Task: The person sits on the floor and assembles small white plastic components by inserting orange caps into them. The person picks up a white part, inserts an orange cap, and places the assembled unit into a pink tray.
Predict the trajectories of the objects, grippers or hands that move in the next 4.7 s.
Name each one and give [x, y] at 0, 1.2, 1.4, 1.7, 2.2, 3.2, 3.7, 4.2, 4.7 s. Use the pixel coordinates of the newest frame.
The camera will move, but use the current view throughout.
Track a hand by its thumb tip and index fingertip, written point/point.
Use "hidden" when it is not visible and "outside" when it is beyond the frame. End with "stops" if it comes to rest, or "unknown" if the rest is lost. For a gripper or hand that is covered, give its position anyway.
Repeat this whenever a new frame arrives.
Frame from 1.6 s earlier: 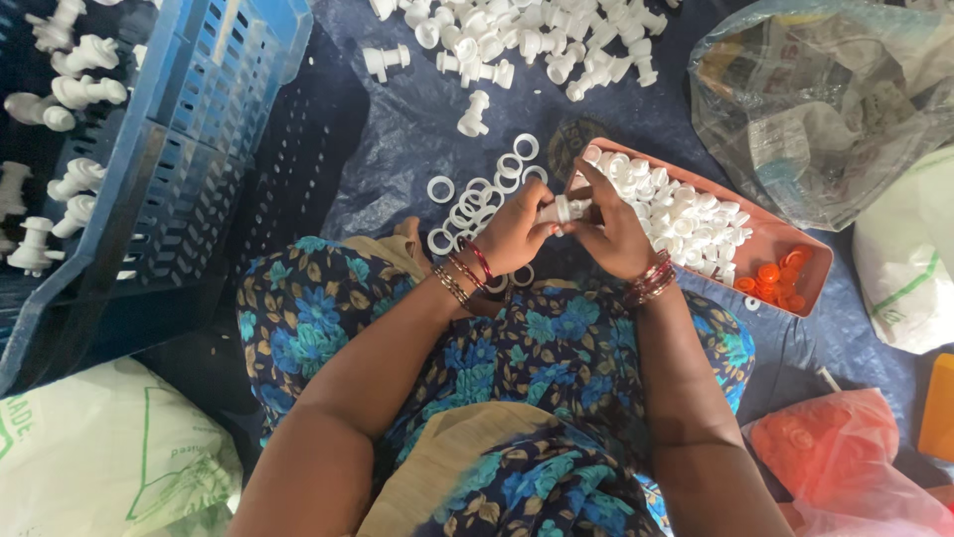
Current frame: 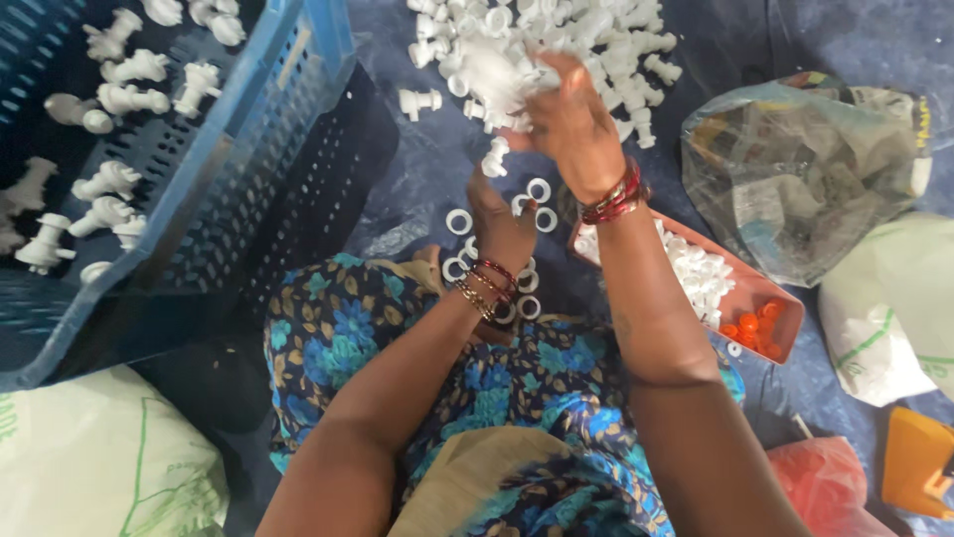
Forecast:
white plastic tap body: [496, 155] [545, 271] [548, 258] [560, 254] [566, 256] [565, 261] [568, 248] stops
left hand: [532, 209]/[485, 170] [562, 260]/[561, 241] [567, 265]/[563, 238] [579, 269]/[576, 243] [579, 273]/[586, 244] [576, 274]/[586, 248] [585, 260]/[579, 236] stops
right hand: [565, 125]/[555, 99] [743, 322]/[747, 328] [745, 330]/[751, 334] [749, 323]/[755, 322] [592, 265]/[597, 253] [592, 263]/[595, 252] [681, 249]/[684, 246] [632, 247]/[641, 236] [627, 247]/[628, 235]

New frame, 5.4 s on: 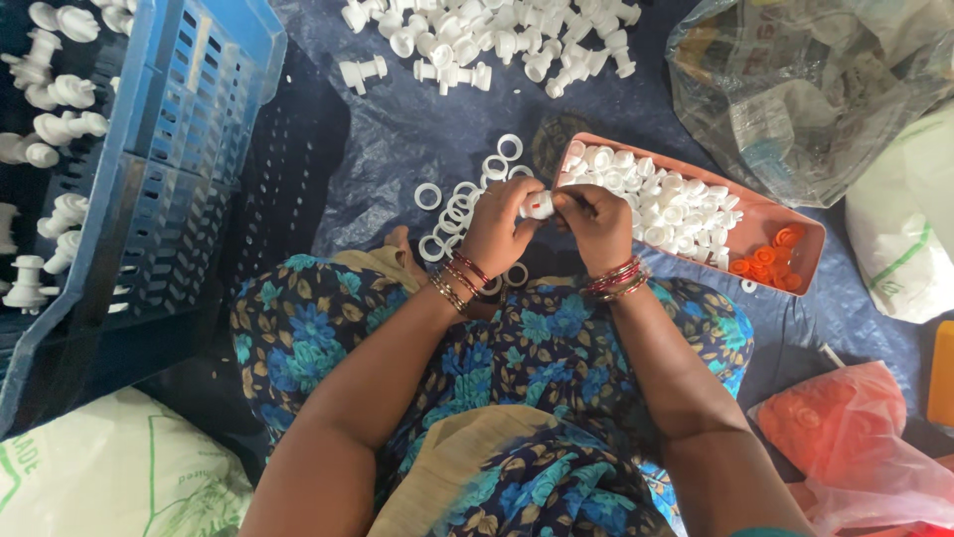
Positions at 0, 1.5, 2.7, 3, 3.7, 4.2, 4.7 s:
white plastic tap top: [544, 203] [559, 202] [558, 201] [560, 203] [568, 200] [570, 212] [560, 205]
left hand: [537, 220]/[540, 189] [545, 215]/[530, 194] [549, 223]/[536, 204] stops
right hand: [558, 198]/[555, 195] [554, 222]/[549, 184] [557, 221]/[553, 175] [555, 227]/[554, 185] [562, 217]/[562, 165] [556, 225]/[556, 166] [549, 219]/[554, 170]

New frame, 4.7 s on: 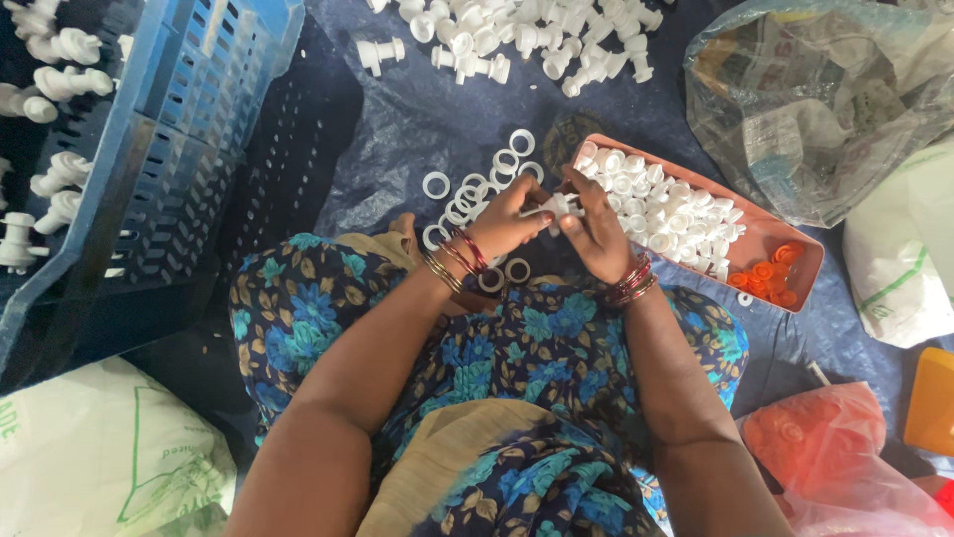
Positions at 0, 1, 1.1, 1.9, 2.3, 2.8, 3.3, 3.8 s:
white plastic tap body: hidden hidden hidden [477, 45] [512, 150] [527, 205] [539, 207] [543, 223]
left hand: [552, 221]/[544, 204] [558, 221]/[550, 204] [560, 215]/[553, 197] [481, 157]/[459, 148] [513, 199]/[499, 149] [545, 217]/[535, 194] [551, 228]/[552, 200] [559, 238]/[562, 210]
right hand: [561, 217]/[570, 169] [576, 202]/[565, 195] [569, 222]/[567, 192] [463, 54]/[474, 23] [504, 165]/[512, 141] [754, 269]/[767, 260] [759, 270]/[777, 274] [752, 277]/[757, 270]

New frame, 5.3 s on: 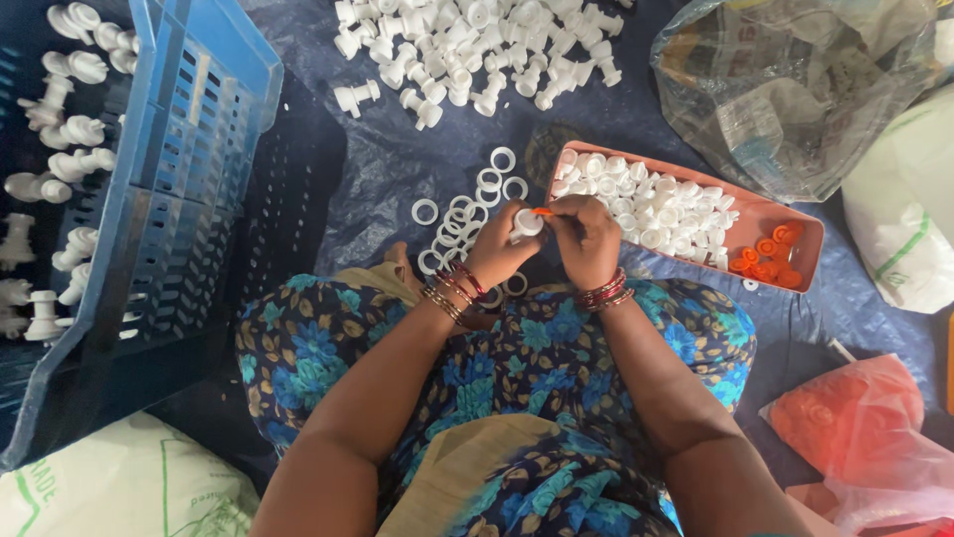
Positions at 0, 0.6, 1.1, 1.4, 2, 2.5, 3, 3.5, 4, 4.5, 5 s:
white plastic tap body: [525, 225] [532, 225] [522, 223] [523, 219] [525, 219] [524, 217] [523, 218] [528, 220] [527, 219] [499, 189] [512, 198]
white plastic tap top: hidden hidden hidden hidden hidden hidden [609, 185] [539, 219] [537, 216] [513, 173] [527, 185]
white plastic ring: [516, 283] [516, 283] [516, 283] [516, 283] [516, 283] [516, 283] [516, 283] [516, 283] [516, 283] [516, 283] [530, 241]
left hand: [542, 242]/[534, 218] [540, 243]/[539, 211] [541, 233]/[530, 204] [544, 229]/[530, 200] [542, 229]/[529, 202] [541, 228]/[529, 202] [541, 228]/[528, 203] [540, 235]/[532, 205] [541, 227]/[537, 195] [520, 184]/[513, 165] [526, 197]/[521, 172]
right hand: [555, 216]/[561, 209] [551, 227]/[552, 226] [612, 196]/[604, 183] [615, 178]/[619, 167] [590, 190]/[595, 163] [597, 192]/[598, 181] [603, 186]/[608, 182] [554, 219]/[556, 208] [550, 214]/[557, 200] [522, 272]/[521, 240] [531, 253]/[531, 224]

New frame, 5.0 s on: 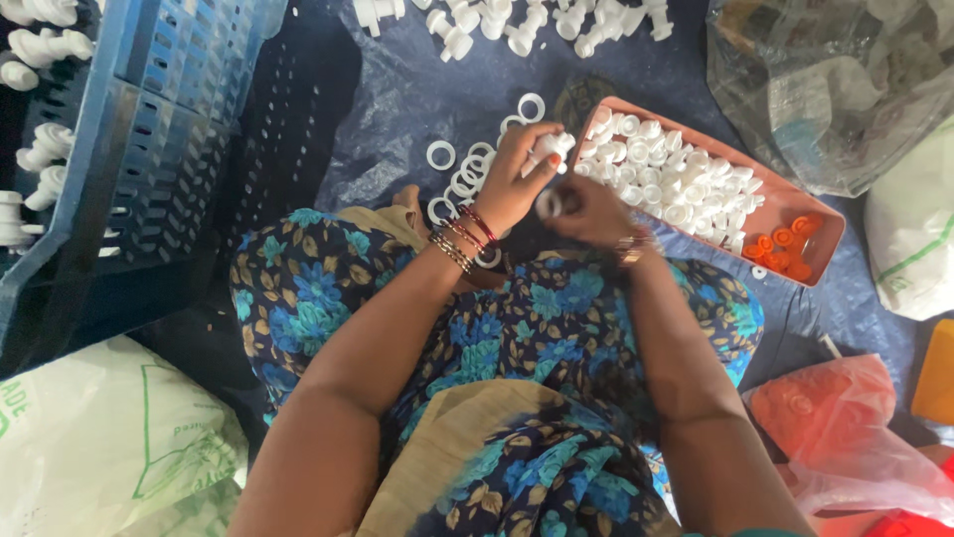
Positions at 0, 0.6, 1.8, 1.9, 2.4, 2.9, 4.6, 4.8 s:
white plastic tap body: [543, 155] [555, 173] [559, 185] [564, 181] [560, 184] [561, 183] outside hidden
white plastic tap top: [560, 143] [570, 167] [577, 179] [587, 172] [587, 183] [587, 180] hidden hidden
white plastic ring: [550, 204] [598, 162] [573, 181] [577, 178] [579, 182] [574, 183] hidden hidden
left hand: [559, 156]/[556, 127] [564, 183]/[566, 153] [566, 196]/[555, 169] [567, 195]/[554, 169] [566, 194]/[554, 171] [568, 197]/[556, 170] [487, 109]/[446, 91] [485, 122]/[454, 113]
right hand: [549, 217]/[553, 186] [601, 178]/[606, 164] [578, 191]/[576, 161] [586, 189]/[579, 157] [586, 203]/[574, 167] [585, 198]/[590, 143] [544, 11]/outside outside

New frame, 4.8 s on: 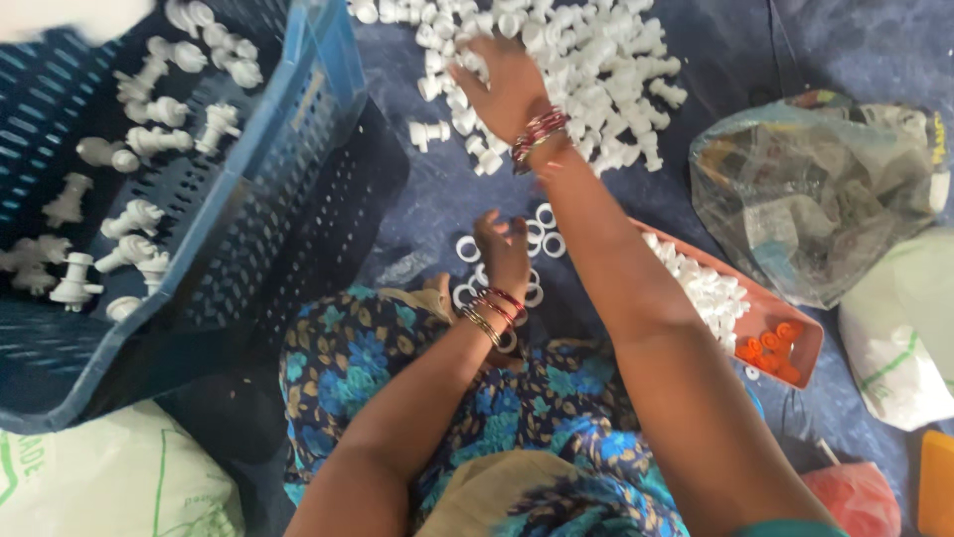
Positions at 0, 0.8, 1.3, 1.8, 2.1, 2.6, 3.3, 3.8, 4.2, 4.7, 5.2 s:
white plastic tap body: hidden [541, 248] [559, 249] [568, 255] [567, 263] [579, 275] [578, 276] [573, 272] [574, 271] [588, 274] [586, 266]
orange valve insert: hidden hidden hidden [735, 284] [596, 254] [589, 270] [582, 272] [576, 266] [576, 266] [586, 277] hidden
white plastic tap top: hidden hidden hidden hidden hidden hidden hidden hidden [676, 264] [594, 270] [597, 267]
left hand: [516, 220]/[489, 211] [562, 252]/[544, 238] [573, 261]/[564, 230] [571, 261]/[572, 237] [575, 282]/[570, 243] [587, 294]/[591, 265] [598, 287]/[585, 260] [593, 284]/[579, 256] [591, 281]/[579, 255] [580, 289]/[593, 256] [576, 291]/[608, 254]
right hand: [466, 88]/[468, 59] [745, 310]/[753, 307] [746, 352]/[751, 344] [737, 293]/[741, 286] [604, 263]/[609, 253] [601, 283]/[601, 279] [719, 262]/[723, 261] [669, 265]/[675, 256] [670, 261]/[671, 259] [609, 268]/[605, 264] [611, 262]/[602, 264]

